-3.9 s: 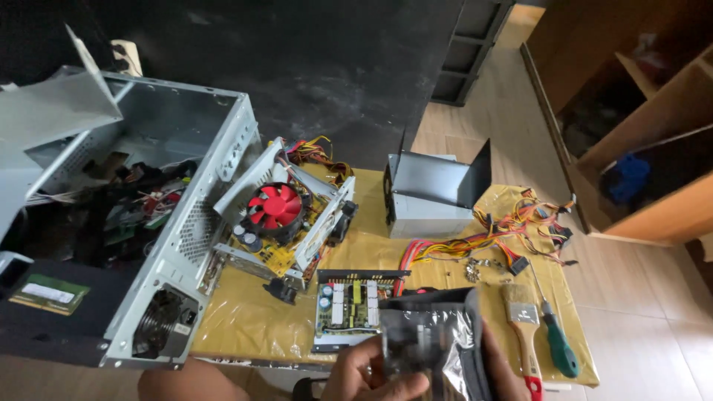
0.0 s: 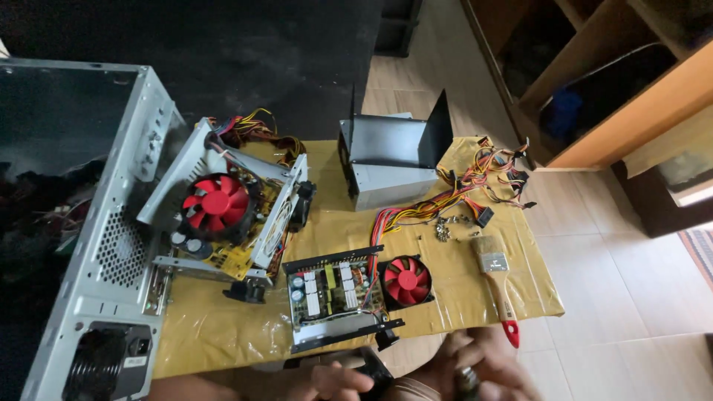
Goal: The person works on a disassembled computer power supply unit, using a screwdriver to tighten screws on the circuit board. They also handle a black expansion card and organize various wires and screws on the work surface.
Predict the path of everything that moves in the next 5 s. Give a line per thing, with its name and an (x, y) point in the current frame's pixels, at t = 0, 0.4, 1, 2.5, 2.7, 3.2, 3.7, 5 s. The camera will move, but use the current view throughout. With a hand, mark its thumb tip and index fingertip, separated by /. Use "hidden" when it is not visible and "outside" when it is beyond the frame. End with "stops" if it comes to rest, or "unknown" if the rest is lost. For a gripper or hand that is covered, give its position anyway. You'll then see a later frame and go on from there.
green-handled screwdriver: (468, 382) outside outside (442, 356) (434, 360) (418, 363) (410, 376) (567, 302)
long metal screwdriver bit: hidden (353, 398) (361, 400) (438, 282) stops
right hand: (514, 393)/(457, 377) outside/(371, 400) outside (429, 364)/(424, 331) (427, 365)/(419, 338) (420, 384)/(409, 343) (405, 381)/(402, 350) (561, 305)/(582, 291)

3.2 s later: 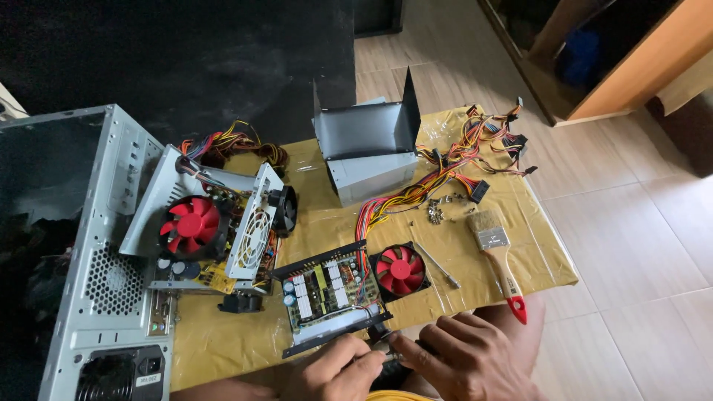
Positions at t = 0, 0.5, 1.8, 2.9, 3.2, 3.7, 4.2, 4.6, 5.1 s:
green-handled screwdriver: (401, 355) (396, 369) (558, 275) (474, 264) (464, 264) (471, 275) (538, 310) (427, 314) (439, 324)
left hand: (376, 359)/(381, 365) (380, 368)/(384, 365) (340, 356)/(320, 324) (332, 348)/(293, 297) (344, 331)/(302, 288) (344, 345)/(307, 291) (344, 327)/(304, 281) (341, 332)/(322, 312) (334, 338)/(322, 330)
right hand: (406, 376)/(395, 335) (394, 374)/(387, 343) (560, 276)/(584, 258) (470, 271)/(494, 268) (460, 272)/(485, 273) (484, 283)/(462, 257) (532, 310)/(515, 304) (411, 305)/(406, 293) (438, 319)/(418, 300)

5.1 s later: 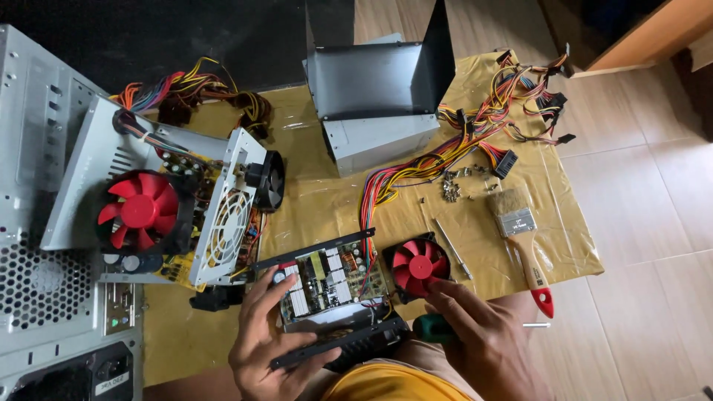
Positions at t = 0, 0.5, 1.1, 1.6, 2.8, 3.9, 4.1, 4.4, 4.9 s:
green-handled screwdriver: (451, 327) (419, 328) (419, 320) (416, 329) (587, 259) (538, 246) (531, 243) (537, 245) (557, 250)
power supply circuit board in black tray: (329, 296) (333, 289) (336, 284) (325, 288) (329, 295) (326, 293) (325, 293) (323, 294) (337, 294)
left hand: (332, 351)/(316, 337) (346, 344)/(308, 317) (347, 333)/(309, 309) (343, 333)/(300, 311) (342, 340)/(304, 312) (340, 343)/(303, 315) (339, 343)/(301, 315) (339, 342)/(303, 315) (300, 347)/(277, 340)
right hand: (450, 319)/(429, 299) (405, 315)/(390, 302) (399, 307)/(400, 313) (394, 322)/(396, 319) (572, 261)/(609, 244) (518, 249)/(560, 234) (514, 245)/(552, 231) (517, 246)/(558, 232) (547, 260)/(581, 237)

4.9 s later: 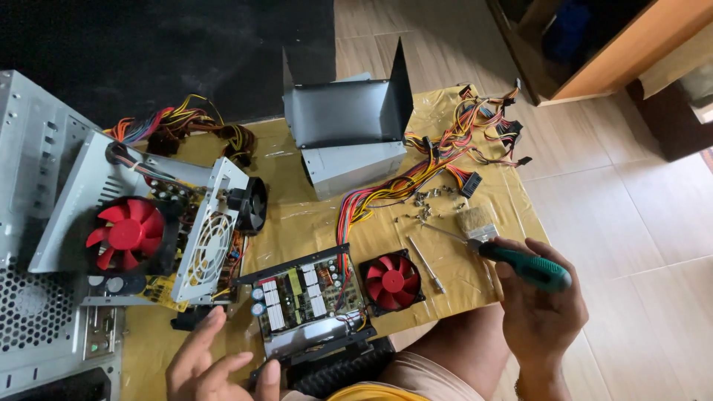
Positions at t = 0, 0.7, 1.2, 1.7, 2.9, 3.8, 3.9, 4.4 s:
green-handled screwdriver: (510, 258) (513, 280) (516, 287) (518, 293) (518, 295) (546, 293) (529, 298) (492, 324)
small silver screw: hidden hidden hidden hidden hidden (310, 332) (301, 341) (324, 351)
left hand: (275, 360)/(253, 354) (414, 255)/(432, 235) (399, 246)/(419, 225) (416, 219)/(408, 236) (429, 211)/(416, 231) (322, 334)/(303, 337) (314, 343)/(292, 340) (322, 365)/(314, 354)
right hand: (502, 268)/(529, 246) (506, 292)/(531, 270) (510, 299)/(535, 276) (510, 302)/(535, 284) (510, 304)/(532, 285) (559, 302)/(609, 265) (543, 309)/(593, 262) (512, 338)/(575, 274)

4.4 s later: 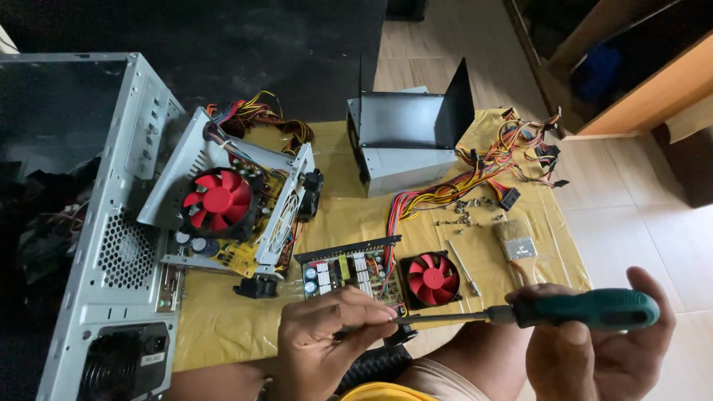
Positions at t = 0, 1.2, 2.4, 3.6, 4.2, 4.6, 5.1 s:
green-handled screwdriver: (551, 312) (548, 276) (440, 249) (444, 240) (440, 238) (440, 232) (433, 235)
power supply circuit board in black tray: (348, 281) (360, 288) (354, 286) stops
small silver screw: (396, 320) (417, 267) hidden hidden hidden hidden hidden
left hand: (396, 331)/(391, 319) (409, 326)/(385, 285) (407, 311)/(379, 282) stops
right hand: (574, 322)/(632, 273) (554, 281)/(618, 259) (429, 266)/(450, 230) (416, 249)/(447, 215) (419, 247)/(439, 218) (424, 249)/(435, 206) (416, 246)/(426, 207)

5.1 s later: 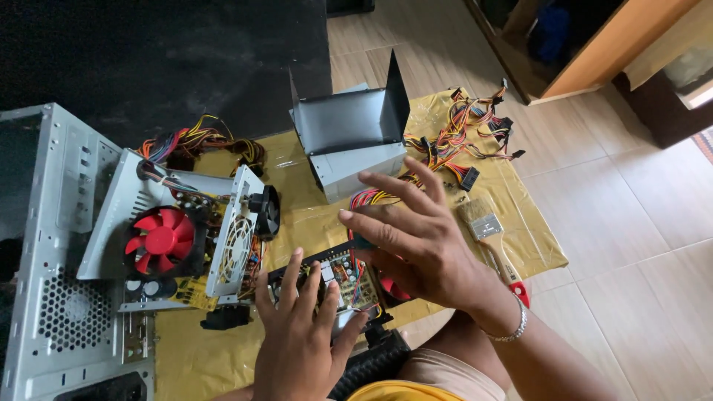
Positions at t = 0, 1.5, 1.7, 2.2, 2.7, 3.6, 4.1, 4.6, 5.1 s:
green-handled screwdriver: (364, 239) (365, 230) (358, 230) (361, 224) (364, 219) (371, 232) (363, 234) stops
left hand: (368, 316)/(335, 293) (368, 317)/(334, 293) (367, 317)/(334, 293) (367, 317)/(334, 292) (369, 318)/(333, 294) (369, 316)/(332, 296) (373, 331)/(335, 292) stops
right hand: (351, 253)/(351, 213) (346, 246)/(348, 202) (346, 249)/(341, 200) (346, 245)/(342, 199) (350, 239)/(352, 191) (351, 242)/(350, 197) (344, 260)/(338, 204) (344, 243)/(350, 212) (337, 243)/(337, 210)

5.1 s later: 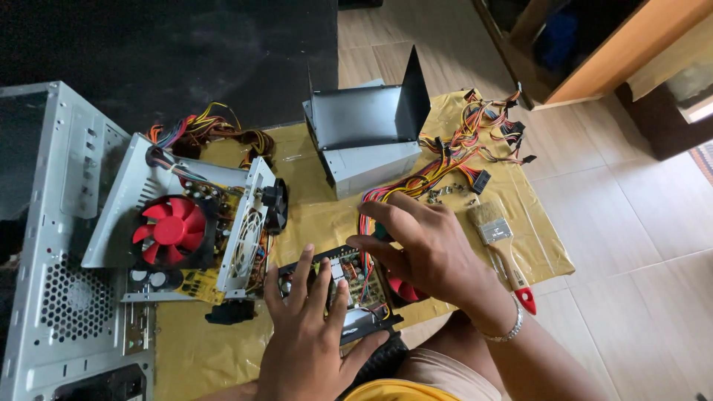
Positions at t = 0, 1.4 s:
green-handled screwdriver: (381, 233) (584, 229)
right hand: (355, 244)/(357, 209) (578, 226)/(637, 219)

